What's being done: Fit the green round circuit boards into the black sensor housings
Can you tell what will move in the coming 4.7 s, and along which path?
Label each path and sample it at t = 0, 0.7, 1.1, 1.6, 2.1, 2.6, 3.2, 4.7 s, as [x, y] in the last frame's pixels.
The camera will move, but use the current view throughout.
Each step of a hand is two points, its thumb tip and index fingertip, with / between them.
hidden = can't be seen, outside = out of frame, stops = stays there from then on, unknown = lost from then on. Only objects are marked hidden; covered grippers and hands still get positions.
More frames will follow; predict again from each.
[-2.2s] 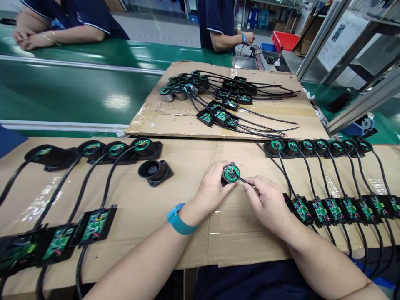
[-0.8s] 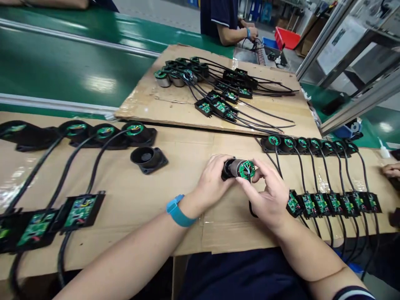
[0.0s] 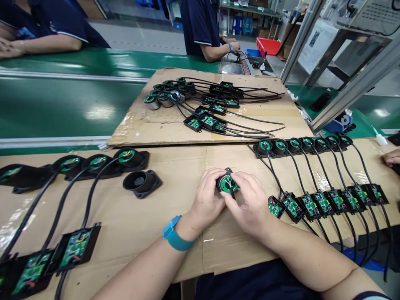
left hand: [227, 186]/[227, 174] [226, 185]/[224, 174] [230, 189]/[227, 173] [233, 190]/[226, 175] [236, 191]/[228, 175] [231, 189]/[229, 176] [228, 188]/[229, 174] [234, 195]/[235, 180]
right hand: [227, 190]/[228, 174] [224, 188]/[229, 175] [226, 187]/[225, 171] [237, 193]/[225, 169] [235, 190]/[226, 176] [230, 188]/[225, 179] [228, 189]/[227, 175] [226, 192]/[222, 184]

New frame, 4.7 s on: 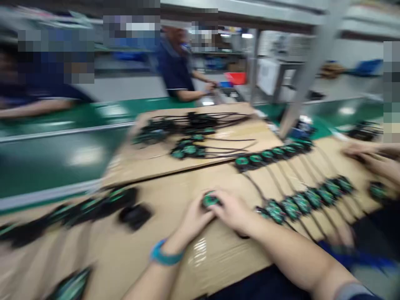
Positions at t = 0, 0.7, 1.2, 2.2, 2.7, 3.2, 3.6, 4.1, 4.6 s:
green round circuit board module with cable and control box: [211, 200] [209, 198] [204, 196] [213, 191] [218, 189] [207, 200] [210, 197] [210, 197] [206, 194]
left hand: [216, 208]/[215, 194] [219, 205]/[213, 190] [215, 201]/[208, 187] [219, 204]/[217, 188] [214, 201]/[208, 189] [211, 203]/[208, 191] [213, 203]/[211, 190] [214, 203]/[212, 191] [211, 203]/[209, 189]
right hand: [207, 207]/[203, 201] [205, 210]/[209, 188] [218, 197]/[212, 197] unknown

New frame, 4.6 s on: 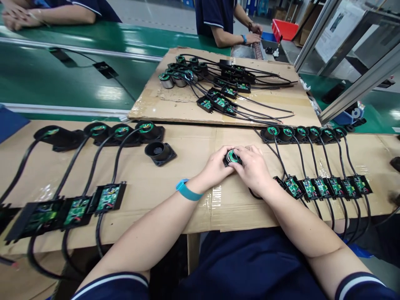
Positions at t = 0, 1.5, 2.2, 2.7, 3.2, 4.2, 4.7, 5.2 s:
black flanged sensor housing: [227, 159] [234, 165] [238, 150] [225, 157] [220, 157] [230, 163] stops
green round circuit board module with cable and control box: [233, 156] [239, 162] [246, 147] [230, 154] [225, 156] [234, 162] [233, 160] [233, 159]
left hand: [235, 166]/[236, 152] [244, 175]/[240, 155] [206, 138]/[212, 138] [196, 134]/[206, 138] [225, 166]/[230, 149] [238, 170]/[242, 154] [244, 170]/[241, 153] [233, 170]/[234, 149]
right hand: [230, 164]/[229, 155] [240, 170]/[236, 157] [236, 160]/[235, 149] [223, 161]/[223, 150] [256, 204]/[251, 173] [235, 166]/[233, 153] [233, 163]/[234, 156] [222, 176]/[233, 154]

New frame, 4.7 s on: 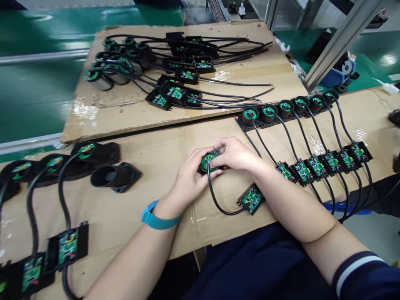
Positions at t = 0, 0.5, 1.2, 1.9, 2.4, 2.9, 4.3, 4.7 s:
black flanged sensor housing: [205, 164] [202, 165] [191, 165] [204, 171] [209, 146] [232, 126] stops
green round circuit board module with cable and control box: [209, 162] [206, 161] [192, 164] [202, 170] [213, 147] [232, 122] stops
left hand: [223, 172]/[216, 151] [212, 172]/[208, 147] [173, 144]/[171, 141] [208, 179]/[203, 158] [216, 148]/[203, 137] [236, 131]/[227, 112] [239, 130]/[229, 112] [239, 129]/[231, 109]
right hand: [210, 165]/[210, 155] [197, 186]/[206, 155] [186, 179]/[195, 172] [257, 203]/[252, 190] outside/[217, 264] [280, 214]/[285, 190] [319, 106]/[326, 91] [309, 111]/[316, 100]

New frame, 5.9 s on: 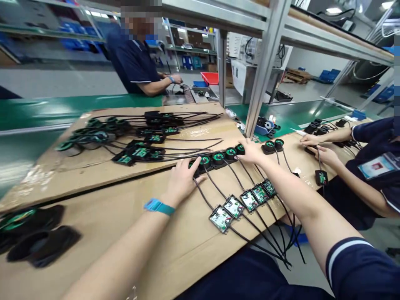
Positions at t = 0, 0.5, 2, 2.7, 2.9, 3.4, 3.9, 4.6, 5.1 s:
black flanged sensor housing: [196, 167] hidden [214, 161] stops
green round circuit board module with cable and control box: [195, 163] hidden [213, 156] stops
black flanged sensor housing: [45, 245] [45, 245] [45, 245] [31, 233] [51, 225] [42, 215] [70, 225] [68, 222] [79, 229]
green round circuit board module with cable and control box: hidden hidden hidden hidden [54, 134] outside [136, 232] [138, 230] [117, 215]
left hand: [204, 175]/[200, 158] [204, 168]/[204, 161] [43, 262]/outside [146, 210]/[133, 202] [147, 216]/[134, 201] [135, 204]/[125, 196] [135, 206]/[123, 197] [131, 207]/[123, 195] [139, 216]/[133, 201]
right hand: [236, 157]/[238, 143] [228, 159]/[233, 150] [238, 224]/[225, 223] [101, 166]/[95, 150] [71, 152]/[42, 135] outside [142, 240]/[146, 229] [139, 238]/[138, 222] [119, 221]/[122, 202]

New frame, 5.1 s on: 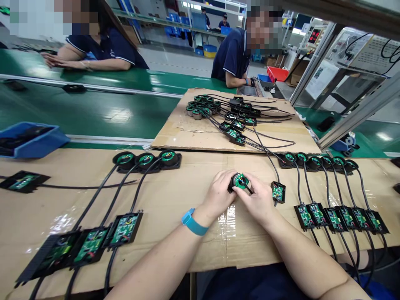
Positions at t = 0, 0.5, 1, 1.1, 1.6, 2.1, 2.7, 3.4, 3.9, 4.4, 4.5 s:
black flanged sensor housing: [234, 183] [233, 184] [233, 183] [230, 182] [231, 180] [232, 184] [228, 189] [196, 165] [194, 160] stops
green round circuit board module with cable and control box: [240, 181] [239, 181] [237, 180] [234, 180] [236, 178] [238, 181] [227, 185] [196, 162] [199, 157] [193, 156] [193, 156]
left hand: [236, 186]/[239, 173] [236, 187]/[241, 175] [232, 186]/[237, 174] [231, 186]/[235, 173] [237, 200]/[234, 166] [197, 156]/[207, 159] [230, 177]/[222, 179] [200, 164]/[196, 154] [217, 193]/[204, 176] [144, 237]/[159, 220] [143, 236]/[158, 221]
right hand: [237, 185]/[240, 172] [233, 188]/[237, 175] [229, 188]/[236, 176] [227, 190]/[234, 173] [232, 186]/[230, 176] [228, 190]/[229, 180] [251, 217]/[253, 196] [240, 285]/[235, 250] [259, 253]/[248, 250] [260, 230]/[253, 230] [260, 230]/[253, 230]

